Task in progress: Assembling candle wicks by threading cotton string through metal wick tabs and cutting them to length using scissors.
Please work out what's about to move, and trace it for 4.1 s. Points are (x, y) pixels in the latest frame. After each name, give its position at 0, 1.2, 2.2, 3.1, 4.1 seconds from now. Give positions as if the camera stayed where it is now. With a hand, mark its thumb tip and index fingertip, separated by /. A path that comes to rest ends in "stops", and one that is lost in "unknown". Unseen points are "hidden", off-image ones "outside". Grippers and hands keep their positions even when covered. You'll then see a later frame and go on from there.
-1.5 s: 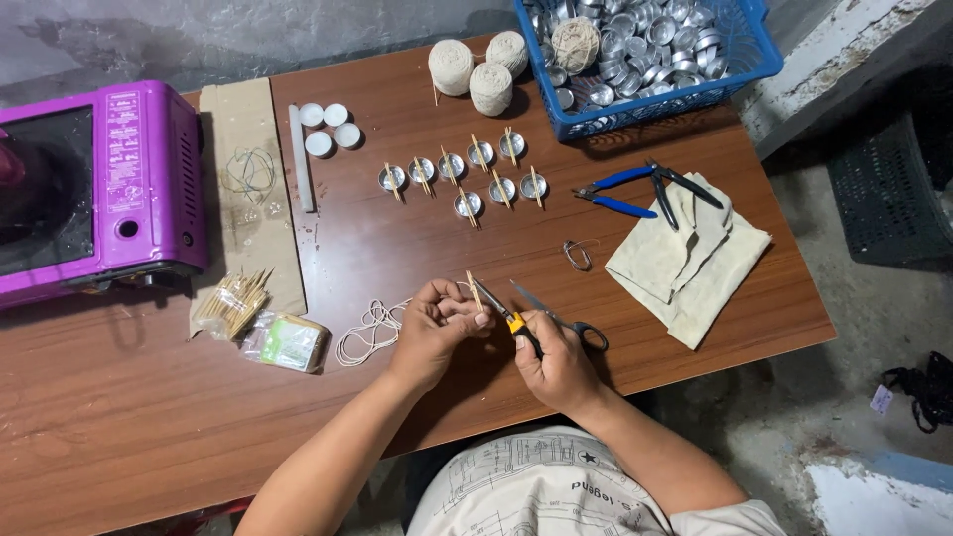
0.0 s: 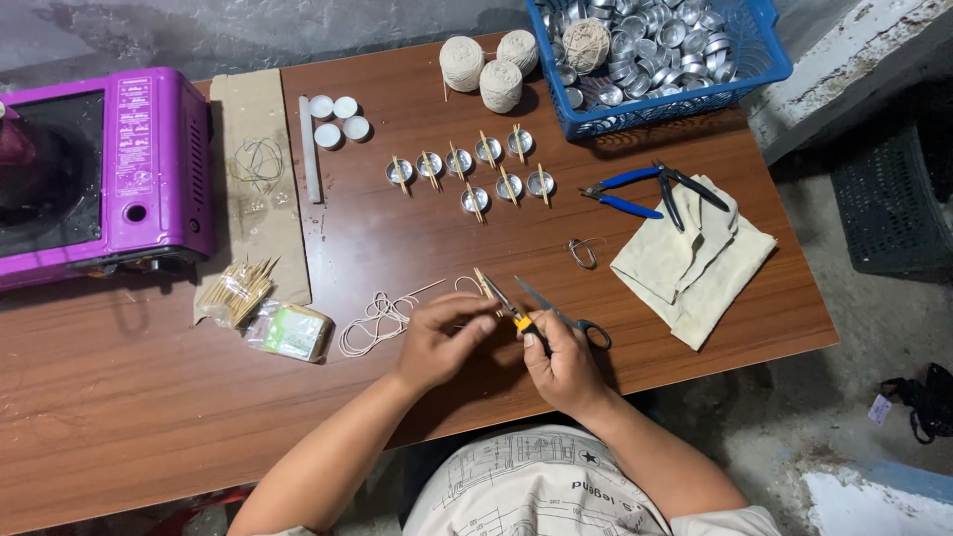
yellow-handled needle-nose pliers: (520, 319) (541, 309) (619, 266) stops
toothpick wick holder: (485, 287) (447, 278) (482, 293) (478, 290) (503, 304)
left hand: (494, 321)/(495, 303) (455, 287)/(455, 287) (490, 310)/(489, 306) stops
right hand: (531, 332)/(531, 343) (559, 325)/(546, 326) (520, 312)/(509, 289) (501, 310)/(478, 292) (495, 311)/(496, 300)

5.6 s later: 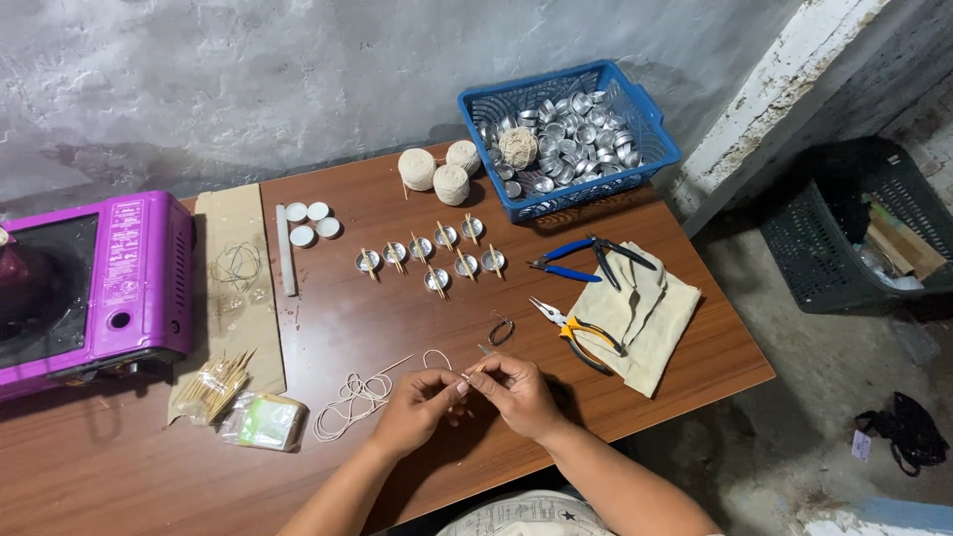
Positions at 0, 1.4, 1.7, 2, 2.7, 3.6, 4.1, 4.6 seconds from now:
toothpick wick holder: (468, 374) (442, 358) (440, 356) (438, 355) (392, 324) (395, 320) (413, 303) (418, 297)
aluminium tealight cup: hidden (526, 122) (528, 130) (549, 107) (405, 288) (415, 294) stops
left hand: (465, 387)/(466, 400) (435, 365)/(439, 378) (434, 364)/(437, 375) (432, 363)/(436, 373) (391, 338)/(399, 345) (395, 330)/(404, 327) stops
right hand: (469, 378)/(467, 379) (537, 116)/(530, 108) (536, 117)/(536, 116) (549, 99)/(557, 93) (417, 300)/(406, 293) (395, 353)/(393, 348) (418, 326)/(417, 334) (420, 315)/(423, 322)

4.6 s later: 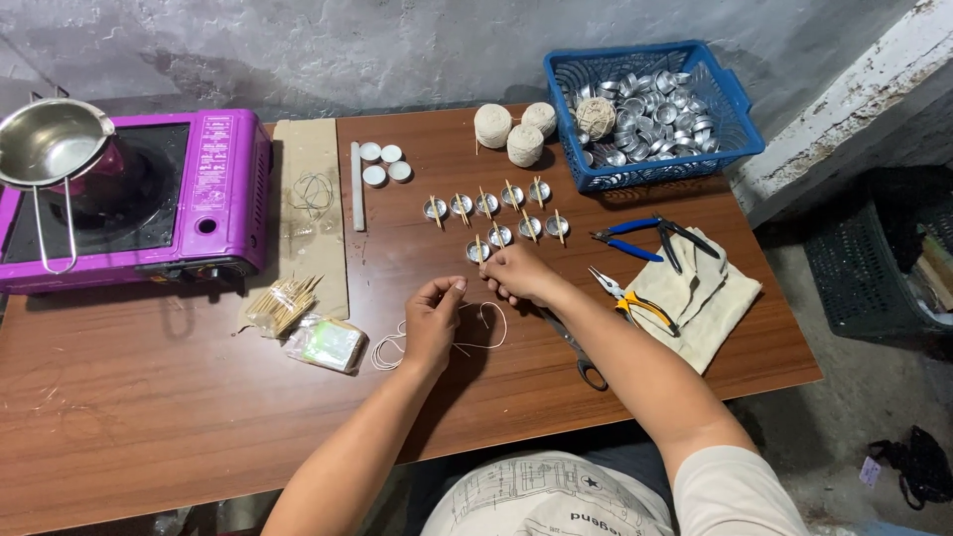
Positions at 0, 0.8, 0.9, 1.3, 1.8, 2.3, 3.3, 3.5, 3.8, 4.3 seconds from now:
loose white cotton string: (390, 347) (390, 347) (390, 347) (390, 347) (393, 343) (396, 343) (438, 333) (440, 333) (441, 335) (461, 343)
left hand: (463, 284)/(466, 281) (470, 283)/(471, 282) (464, 282)/(465, 279) (480, 315)/(477, 294) (491, 318)/(489, 311) (490, 302)/(490, 303) (453, 274)/(440, 267) (463, 282)/(458, 271) (448, 306)/(452, 300) (451, 313)/(447, 305)
right hand: (483, 268)/(483, 276) (482, 276)/(487, 261) (482, 279)/(487, 265) (566, 254)/(560, 235) (575, 296)/(572, 294) (574, 294)/(575, 295) (519, 310)/(516, 311) stops

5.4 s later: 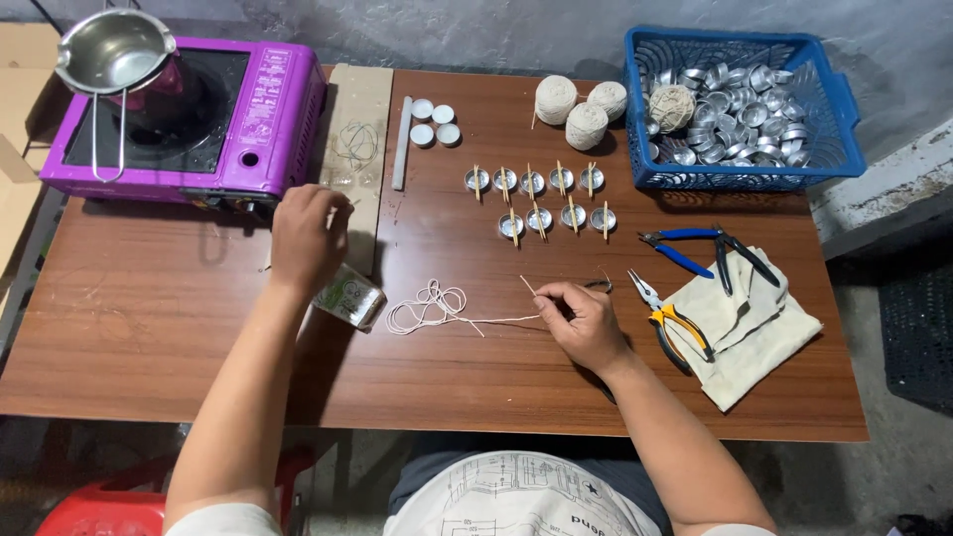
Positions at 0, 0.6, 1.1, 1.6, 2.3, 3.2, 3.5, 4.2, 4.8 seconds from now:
toothpick wick holder: hidden (529, 261) (537, 282) (533, 277) (541, 288) (538, 278) (538, 279) (537, 282) (541, 294)
left hand: (346, 205)/(345, 206) (525, 265)/(537, 270) (532, 286)/(536, 301) (529, 284)/(532, 298) (539, 292)/(546, 306) (525, 288)/(531, 294) (529, 290)/(534, 293) (531, 293)/(536, 297) (533, 302)/(536, 307)
right hand: (536, 296)/(535, 296) (564, 280)/(561, 277) (546, 285)/(546, 280) (544, 286)/(537, 278) (548, 281)/(542, 280) (555, 279)/(547, 269) (548, 285)/(542, 272) (545, 291)/(540, 276) (540, 286)/(534, 291)

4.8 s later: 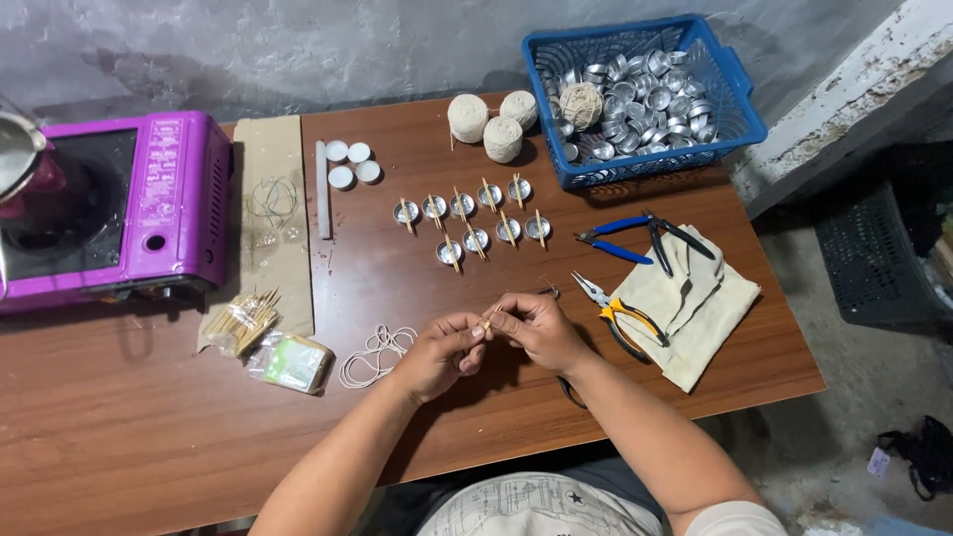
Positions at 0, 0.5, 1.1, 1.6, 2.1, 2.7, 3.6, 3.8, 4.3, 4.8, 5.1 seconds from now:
right hand: (485, 315)/(480, 321) (486, 315)/(484, 320) (490, 314)/(482, 301) (486, 321)/(481, 307) (488, 322)/(481, 307) (490, 324)/(481, 309) (488, 314)/(484, 318) (492, 310)/(487, 315) (582, 250)/(573, 242) (534, 295)/(531, 291) (535, 291)/(531, 298)

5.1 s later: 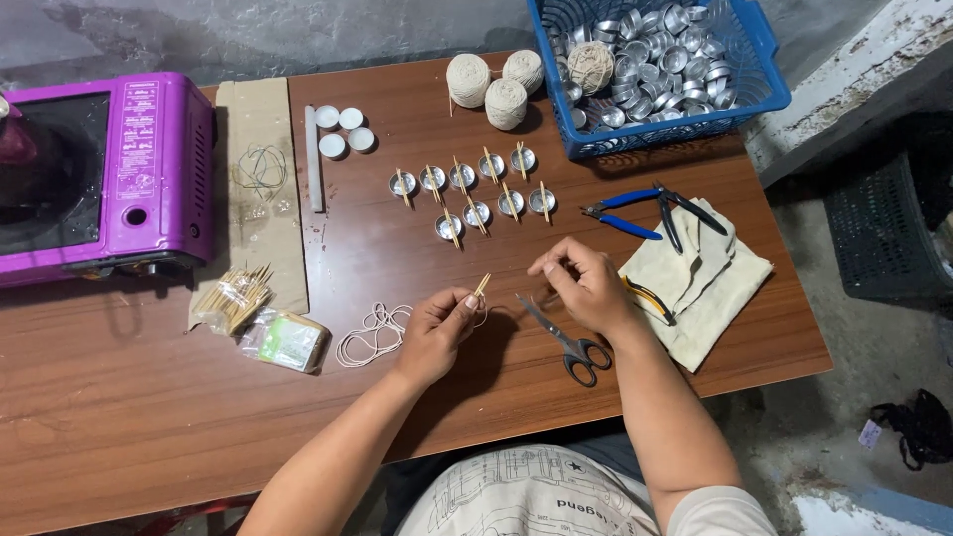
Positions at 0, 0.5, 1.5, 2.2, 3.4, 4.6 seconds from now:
toothpick wick holder: (481, 287) (489, 293) (493, 312) (498, 307) (499, 305) (488, 298)
small coil of dark wire: (542, 287) (506, 305) hidden hidden hidden hidden
left hand: (475, 297)/(485, 308) (482, 302)/(490, 316) (490, 312)/(489, 329) (489, 314)/(487, 328) (490, 312)/(491, 328) (480, 304)/(485, 310)
right hand: (540, 271)/(536, 278) (506, 296)/(499, 279) (495, 310)/(488, 301) (498, 315)/(491, 305) (503, 310)/(498, 309) (580, 362)/(576, 324)

